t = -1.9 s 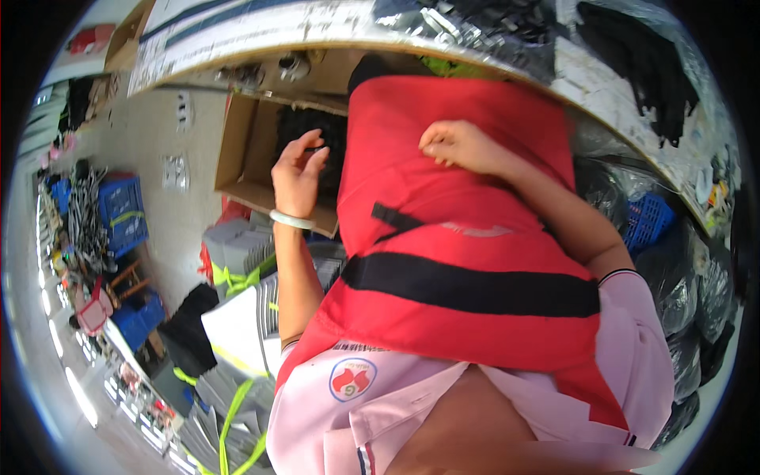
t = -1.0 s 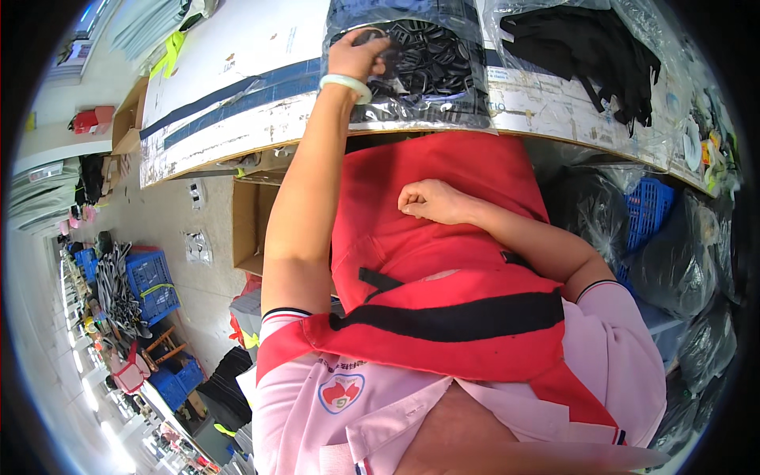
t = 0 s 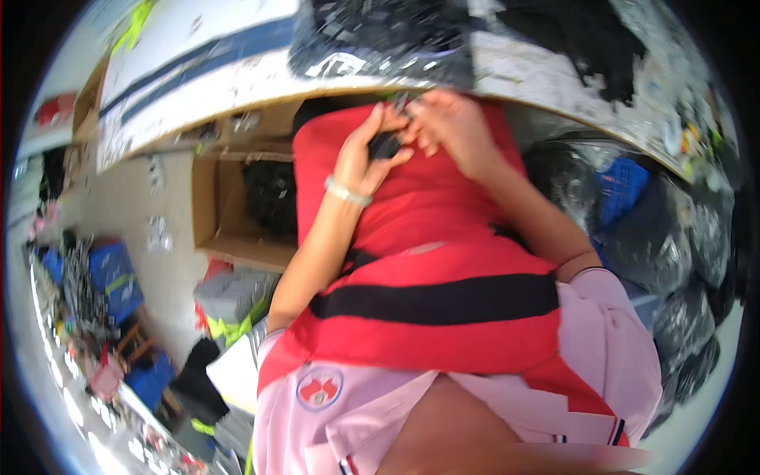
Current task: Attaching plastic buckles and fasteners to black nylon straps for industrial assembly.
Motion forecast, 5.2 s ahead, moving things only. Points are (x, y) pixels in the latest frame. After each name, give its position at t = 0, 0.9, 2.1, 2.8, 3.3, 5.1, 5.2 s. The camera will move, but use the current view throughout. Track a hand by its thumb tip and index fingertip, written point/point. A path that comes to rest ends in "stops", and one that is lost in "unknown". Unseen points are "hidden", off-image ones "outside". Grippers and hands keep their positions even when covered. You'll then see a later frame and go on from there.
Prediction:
handful of black plastic buckles: (384, 146) (389, 167) (388, 174) (359, 156) (375, 175) hidden hidden
black plastic buckle: (401, 104) (401, 146) (406, 150) (385, 131) (385, 146) (286, 214) (279, 214)
black nylon strap: hidden hidden (472, 52) (429, 164) (407, 165) (300, 204) (295, 206)
left hand: (376, 109)/(399, 115) (394, 143)/(401, 146) (402, 151)/(406, 159) (385, 146)/(383, 140) (374, 144)/(387, 144) (284, 223)/(271, 200) (273, 228)/(254, 204)
right hand: (415, 105)/(410, 117) (550, 25)/(537, 5) (470, 33)/(470, 24) (401, 133)/(403, 148) (395, 137)/(389, 131) (347, 181)/(342, 172) (348, 184)/(342, 176)

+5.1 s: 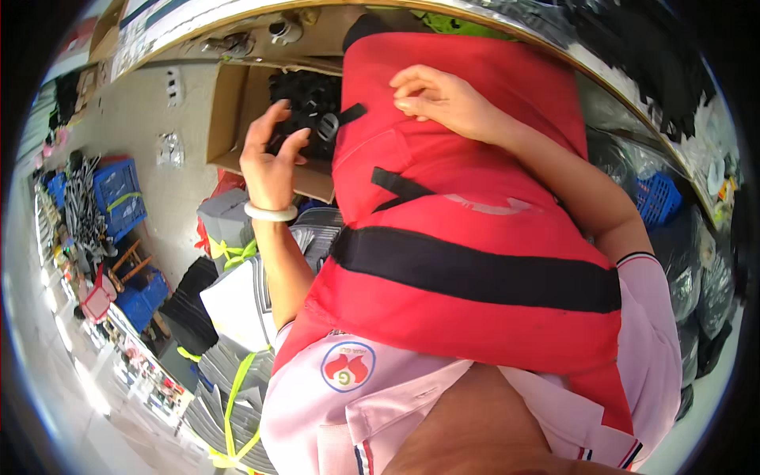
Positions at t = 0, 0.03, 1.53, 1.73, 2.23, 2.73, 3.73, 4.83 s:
handful of black plastic buckles: hidden hidden (435, 113) (431, 107) (420, 90) (424, 112) (416, 111) (352, 99)
black plastic buckle: hidden hidden (458, 88) (458, 76) (457, 64) (460, 72) (467, 97) hidden
black nylon strap: hidden hidden (572, 9) (555, 49) (506, 115) (482, 110) (465, 114) hidden
left hand: (324, 134)/(313, 105) (308, 139)/(290, 107) (450, 86)/(458, 89) (452, 75)/(461, 77) (455, 77)/(456, 67) (444, 79)/(454, 77) (457, 102)/(463, 92) (354, 101)/(355, 79)
right hand: (409, 100)/(402, 91) (409, 104)/(402, 95) (581, 30)/(582, 21) (549, 37)/(546, 27) (485, 79)/(483, 100) (475, 76)/(464, 73) (480, 86)/(475, 97) outside

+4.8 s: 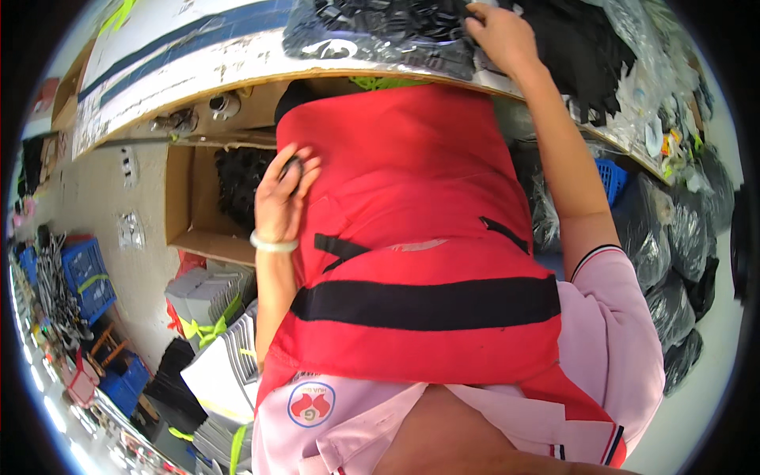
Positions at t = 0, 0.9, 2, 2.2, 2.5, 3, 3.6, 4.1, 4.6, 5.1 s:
handful of black plastic buckles: (291, 169) (335, 165) (328, 156) (332, 160) (336, 167) (342, 178) hidden hidden hidden hidden
black plastic buckle: hidden (348, 141) (343, 130) (346, 134) (353, 139) (356, 140) (353, 140) (359, 142) (368, 159) (312, 195)
black nylon strap: hidden (442, 19) (392, 156) (394, 155) (398, 161) (409, 158) (369, 149) (359, 144) (368, 151) (319, 182)
left hand: (292, 170)/(292, 149) (348, 149)/(347, 150) (350, 144)/(347, 132) (354, 146)/(350, 134) (352, 150)/(348, 138) (347, 148)/(355, 139) (348, 140)/(354, 133) (357, 151)/(356, 138) (361, 167)/(363, 155) (293, 193)/(299, 184)
right hand: (474, 14)/(475, 8) (428, 23)/(430, 9) (359, 132)/(361, 144) (356, 128)/(355, 136) (357, 126)/(350, 121) (362, 131)/(354, 135) (373, 139)/(368, 129) (368, 140)/(365, 129) (376, 137)/(376, 142) (344, 161)/(336, 149)

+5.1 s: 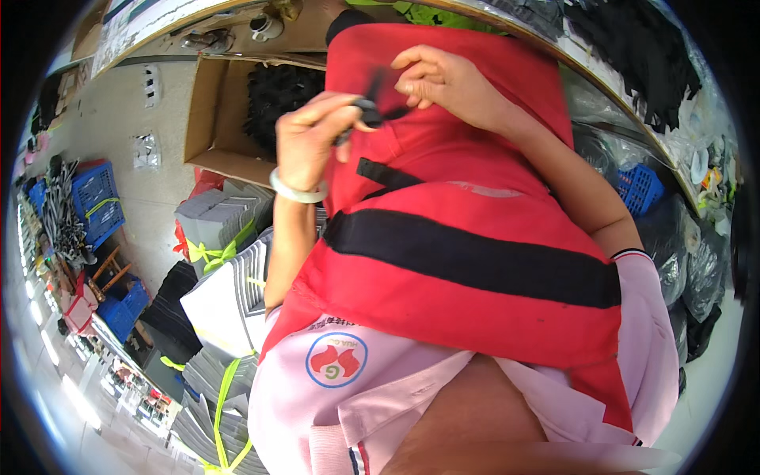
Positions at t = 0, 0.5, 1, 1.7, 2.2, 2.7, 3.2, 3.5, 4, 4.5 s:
black plastic buckle: hidden (390, 91) (401, 76) (455, 61) (442, 57) (437, 60) (428, 59) (434, 58) (436, 57) (442, 82)
black nylon strap: hidden hidden hidden (511, 70) (487, 107) (486, 99) (472, 94) (465, 91) (450, 81) (438, 84)
left hand: (346, 106)/(354, 99) (386, 98)/(383, 68) (400, 74)/(404, 72) (450, 63)/(450, 67) (438, 68)/(437, 61) (434, 74)/(429, 66) (428, 80)/(425, 70) (425, 67)/(431, 68) (430, 62)/(430, 53) (432, 88)/(437, 75)
right hand: (409, 85)/(401, 72) (411, 88)/(405, 89) (572, 40)/(573, 26) (503, 33)/(493, 56) (468, 76)/(465, 100) (463, 61)/(456, 78) (445, 55)/(443, 68) (447, 57)/(436, 60) (455, 72)/(462, 82) (453, 66)/(449, 77)

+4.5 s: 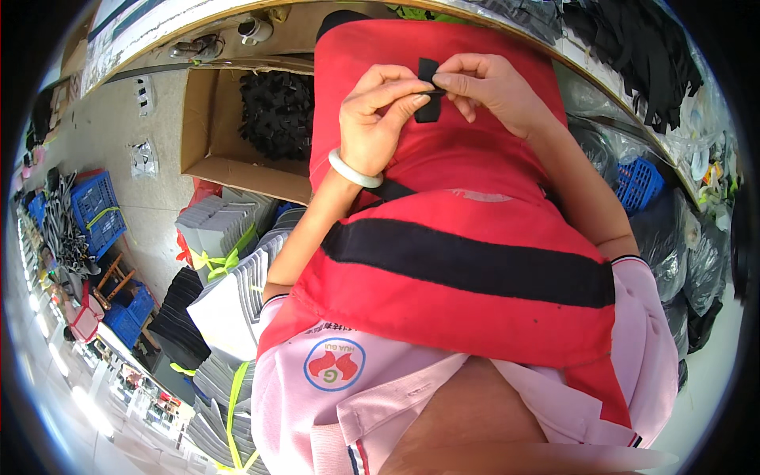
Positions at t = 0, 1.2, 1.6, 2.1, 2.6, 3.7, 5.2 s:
handful of black plastic buckles: hidden hidden outside (457, 5) (428, 75) (419, 103) (426, 97)
black plastic buckle: hidden hidden hidden hidden (465, 36) (457, 76) (454, 63)
left hand: (421, 99)/(425, 86) outside outside outside (431, 45)/(451, 34) (427, 80)/(440, 64) (447, 66)/(450, 79)
right hand: (442, 76)/(438, 86) (423, 119)/(420, 112) (427, 117)/(424, 110) (500, 8)/(485, 5) (482, 40)/(464, 41) (472, 70)/(458, 84) (633, 47)/(623, 24)

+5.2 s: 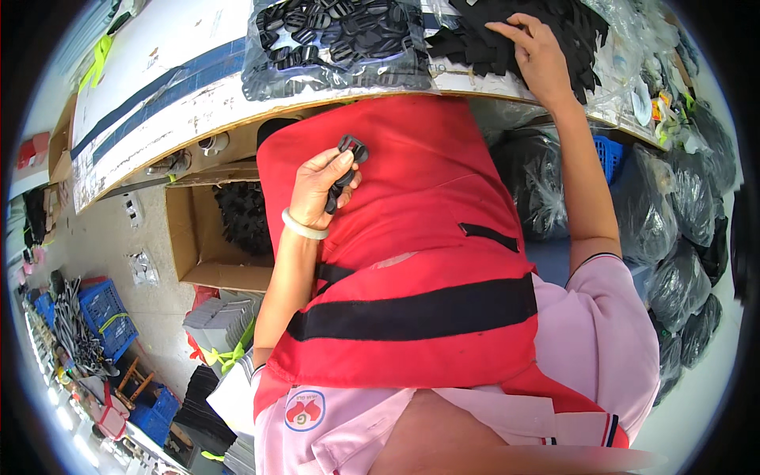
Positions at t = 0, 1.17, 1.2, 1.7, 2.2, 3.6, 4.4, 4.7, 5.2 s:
handful of black plastic buckles: (338, 186) (332, 161) (333, 162) (329, 167) (337, 194) (329, 245) hidden hidden (319, 223)
black plastic buckle: (353, 148) (356, 141) (356, 142) (351, 142) (349, 152) (359, 200) (281, 238) hidden hidden
black nylon strap: hidden (391, 166) (390, 168) (375, 167) (358, 160) (355, 193) (278, 219) hidden hidden
left hand: (346, 154)/(354, 163) (353, 153)/(348, 145) (353, 154)/(347, 146) (353, 159)/(344, 148) (344, 156)/(352, 151) (350, 210)/(353, 198) (266, 244)/(264, 233) (281, 222)/(284, 213) (308, 186)/(333, 193)
right hand: (513, 41)/(493, 25) (377, 145)/(378, 155) (376, 145)/(377, 155) (370, 143)/(364, 139) (361, 155)/(360, 150) (361, 167)/(361, 169) (320, 196)/(319, 190) (310, 220)/(312, 219) (334, 177)/(331, 179)

